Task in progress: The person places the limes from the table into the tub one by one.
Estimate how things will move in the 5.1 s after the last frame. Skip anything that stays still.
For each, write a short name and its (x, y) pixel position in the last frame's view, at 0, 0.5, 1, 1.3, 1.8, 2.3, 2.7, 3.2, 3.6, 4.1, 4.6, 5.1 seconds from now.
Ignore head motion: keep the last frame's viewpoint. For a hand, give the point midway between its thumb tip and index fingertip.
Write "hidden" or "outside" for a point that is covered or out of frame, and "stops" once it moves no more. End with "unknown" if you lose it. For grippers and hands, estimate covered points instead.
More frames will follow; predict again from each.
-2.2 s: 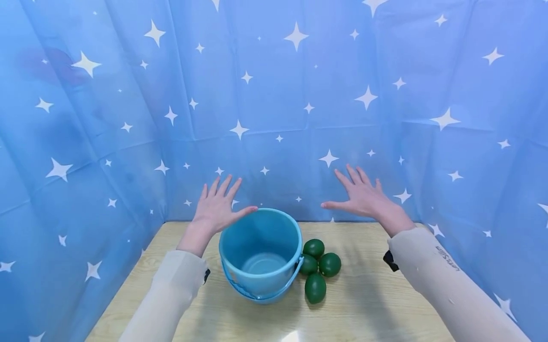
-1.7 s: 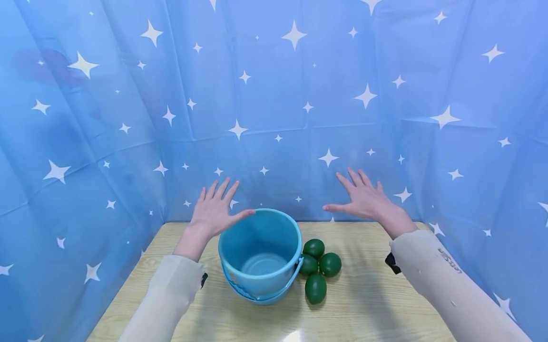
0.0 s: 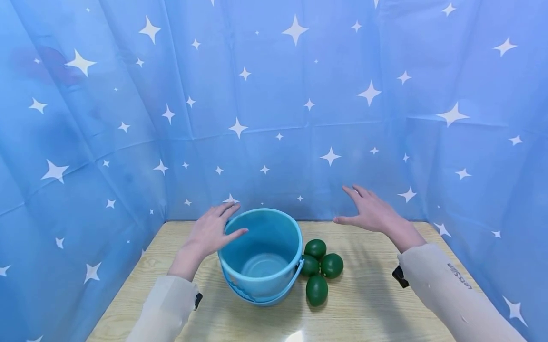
right hand: (344, 203) (344, 207) (346, 211) (346, 215) (345, 223) (344, 230) (344, 236) (343, 245) (342, 251) (340, 255) (339, 259) (338, 263)

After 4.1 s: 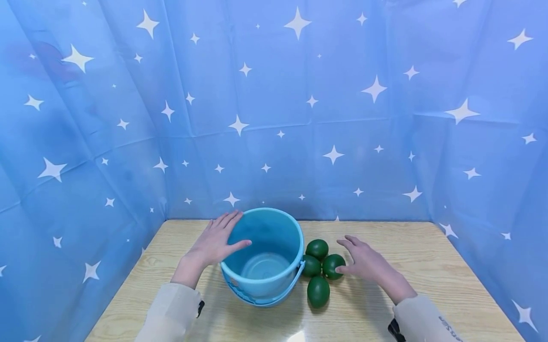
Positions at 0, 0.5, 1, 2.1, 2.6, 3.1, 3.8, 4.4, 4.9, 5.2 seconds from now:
right hand: (343, 256) (341, 260) (341, 264) (338, 266) (336, 265) (336, 264) (337, 265) (341, 265) stops

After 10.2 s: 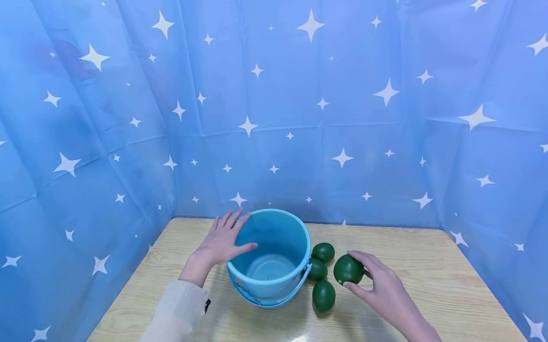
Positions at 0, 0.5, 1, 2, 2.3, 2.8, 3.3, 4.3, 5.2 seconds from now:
green lime: (348, 270) (345, 270) (342, 268) (342, 257) (342, 253) (334, 250) (326, 245) (312, 239) (305, 233)
right hand: (351, 268) (348, 267) (345, 266) (349, 261) (347, 256) (340, 252) (332, 247) (318, 241) (311, 235)

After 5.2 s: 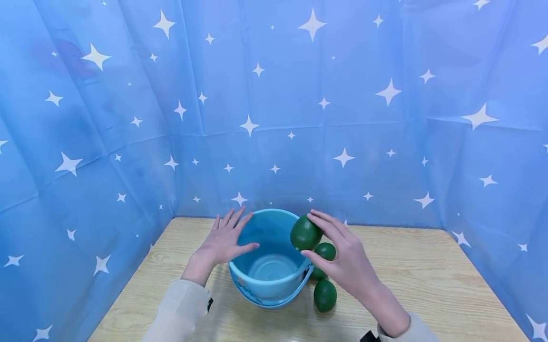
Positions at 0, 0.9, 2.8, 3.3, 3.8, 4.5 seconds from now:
green lime: (307, 233) (301, 229) (290, 228) (290, 228) (287, 232) (268, 259)
right hand: (313, 235) (305, 230) (294, 228) (294, 228) (294, 227) (300, 228)

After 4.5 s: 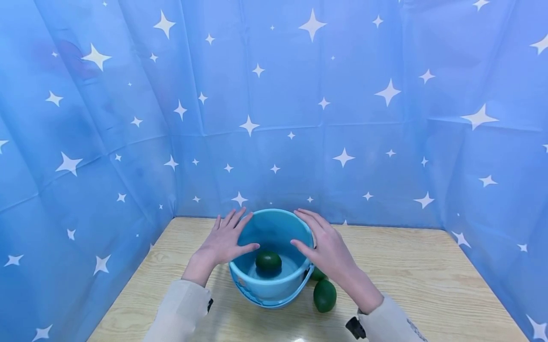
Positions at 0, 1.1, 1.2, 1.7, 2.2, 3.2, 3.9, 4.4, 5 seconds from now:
right hand: (299, 228) (309, 231) (310, 231) unknown

